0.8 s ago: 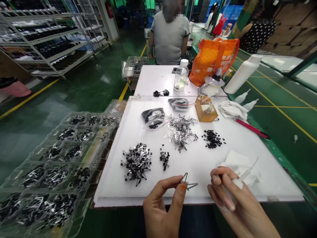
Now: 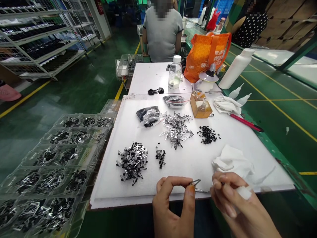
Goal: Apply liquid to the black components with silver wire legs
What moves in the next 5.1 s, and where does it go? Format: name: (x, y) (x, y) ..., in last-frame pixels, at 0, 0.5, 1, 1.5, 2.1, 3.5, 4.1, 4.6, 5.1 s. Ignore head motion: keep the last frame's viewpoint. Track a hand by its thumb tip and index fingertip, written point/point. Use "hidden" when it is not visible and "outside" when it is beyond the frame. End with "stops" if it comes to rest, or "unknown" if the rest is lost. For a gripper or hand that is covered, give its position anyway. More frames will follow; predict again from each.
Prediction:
W-shaped silver wire piece: (196, 185) (199, 184) (204, 185) (210, 188) (211, 188) (215, 190) (191, 186) (189, 188) (194, 189)
small squeeze bottle with long nozzle: (242, 194) (238, 195) (244, 198) (238, 200) (241, 199) (241, 198) (220, 103) (275, 111) (257, 174)
small black component: hidden hidden (219, 186) (212, 193) (211, 193) (214, 195) (185, 179) (183, 179) (188, 181)
thin needle applicator: hidden hidden hidden hidden hidden hidden hidden (231, 100) (216, 170)
left hand: (188, 182)/(191, 187) (192, 183)/(193, 189) (197, 187)/(201, 193) (206, 191)/(206, 197) (204, 196)/(208, 199) (208, 193)/(213, 200) (186, 181)/(182, 183) (185, 185)/(182, 186) (191, 185)/(186, 190)
right hand: (221, 181)/(217, 182) (218, 182)/(220, 183) (216, 185)/(220, 186) (209, 189)/(210, 194) (211, 190)/(213, 195) (212, 190)/(218, 186) (202, 103)/(206, 101) (254, 92)/(245, 98) (243, 158)/(237, 162)

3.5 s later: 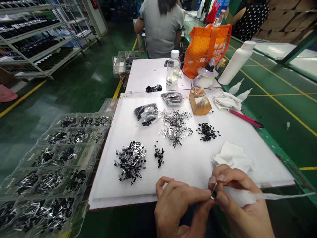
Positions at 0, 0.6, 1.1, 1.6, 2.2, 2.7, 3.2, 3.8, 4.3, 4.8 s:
W-shaped silver wire piece: (214, 190) (189, 186) (187, 189) (193, 190) (184, 183) (189, 189) (194, 197) (182, 175) (186, 178) (190, 179)
small squeeze bottle with long nozzle: (241, 197) (219, 99) (278, 107) (258, 174) (227, 93) (233, 133) (230, 134) (232, 188) (230, 191) (228, 194)
small black component: (213, 195) (183, 179) (181, 179) (186, 181) (179, 179) (183, 182) (188, 186) (176, 172) (181, 175) (185, 177)
small black component: hidden hidden hidden hidden hidden (219, 135) (217, 133) (220, 176) (218, 176) (215, 176)
thin needle applicator: hidden hidden (231, 95) (215, 168) (208, 88) hidden hidden hidden hidden hidden
left hand: (206, 192)/(212, 200) (184, 182)/(180, 183) (183, 186)/(180, 186) (189, 186)/(185, 190) (179, 180)/(177, 181) unknown
right hand: (211, 189)/(217, 185) (200, 99)/(205, 97) (256, 87)/(246, 93) (243, 156)/(237, 160) (209, 89)/(210, 93) (219, 139)/(222, 136) (217, 134)/(220, 137) (218, 178)/(210, 174) unknown

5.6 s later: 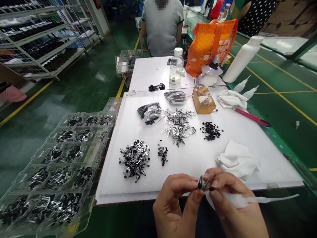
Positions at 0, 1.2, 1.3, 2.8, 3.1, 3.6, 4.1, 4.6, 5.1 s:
W-shaped silver wire piece: (204, 183) (211, 186) (210, 185) (183, 174) (183, 174) (185, 179) (204, 188) (206, 188) (207, 183)
small squeeze bottle with long nozzle: (235, 200) (237, 198) (237, 199) (258, 170) (259, 169) (231, 93) (226, 189) (229, 188) (238, 185)
small black component: (200, 186) (208, 191) (206, 190) (175, 171) (175, 171) (179, 179) (200, 190) (203, 191) (202, 186)
small black component: (212, 189) (212, 185) (212, 185) (190, 177) (190, 177) (191, 181) (207, 186) (209, 186) (210, 183)
thin needle applicator: hidden hidden hidden (223, 166) (224, 164) (209, 85) hidden hidden hidden
left hand: (208, 188)/(197, 189) (208, 190)/(209, 193) (206, 189)/(206, 192) (181, 171)/(178, 174) (181, 172)/(178, 174) (185, 180)/(179, 183) (199, 186)/(196, 191) (202, 188)/(199, 191) (204, 185)/(199, 181)
right hand: (206, 191)/(210, 191) (209, 188)/(217, 182) (210, 187)/(217, 180) (276, 161)/(264, 162) (269, 151)/(260, 154) (215, 93)/(217, 86) (204, 191)/(200, 184) (202, 189)/(200, 185) (213, 175)/(212, 181)

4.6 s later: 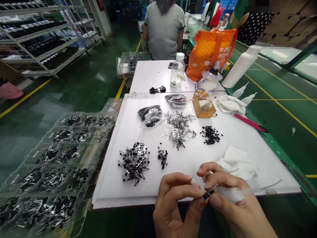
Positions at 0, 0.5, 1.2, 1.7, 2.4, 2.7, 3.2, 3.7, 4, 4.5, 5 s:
W-shaped silver wire piece: (208, 194) (208, 188) (218, 199) (201, 194) (133, 163) hidden hidden hidden hidden hidden hidden
small squeeze bottle with long nozzle: (231, 194) (239, 191) (237, 198) (227, 193) (238, 168) (200, 139) (198, 138) (203, 138) (217, 154) (225, 187) (242, 196)
small black component: (206, 196) (204, 191) (217, 205) (196, 196) hidden hidden hidden hidden hidden hidden hidden
small black component: (212, 192) (212, 189) (208, 193) (206, 195) hidden hidden hidden hidden hidden hidden hidden
W-shaped silver wire piece: hidden hidden hidden hidden hidden hidden (188, 136) (189, 136) (193, 147) (198, 176) (198, 186)
left hand: (205, 194)/(202, 197) (206, 191)/(201, 187) (199, 197)/(214, 202) (191, 194)/(198, 187) (132, 162)/(131, 154) (121, 167)/(121, 168) (113, 172)/(112, 167) (113, 175)/(87, 173) (134, 182)/(127, 178) (180, 172)/(188, 181) (202, 181)/(195, 175)
right hand: (203, 194)/(202, 190) (215, 180)/(213, 186) (216, 186)/(215, 192) (207, 184)/(204, 189) (213, 156)/(210, 153) (194, 139)/(192, 134) (191, 137)/(190, 136) (193, 134)/(192, 136) (195, 145)/(194, 150) (202, 175)/(199, 176) (252, 170)/(227, 160)

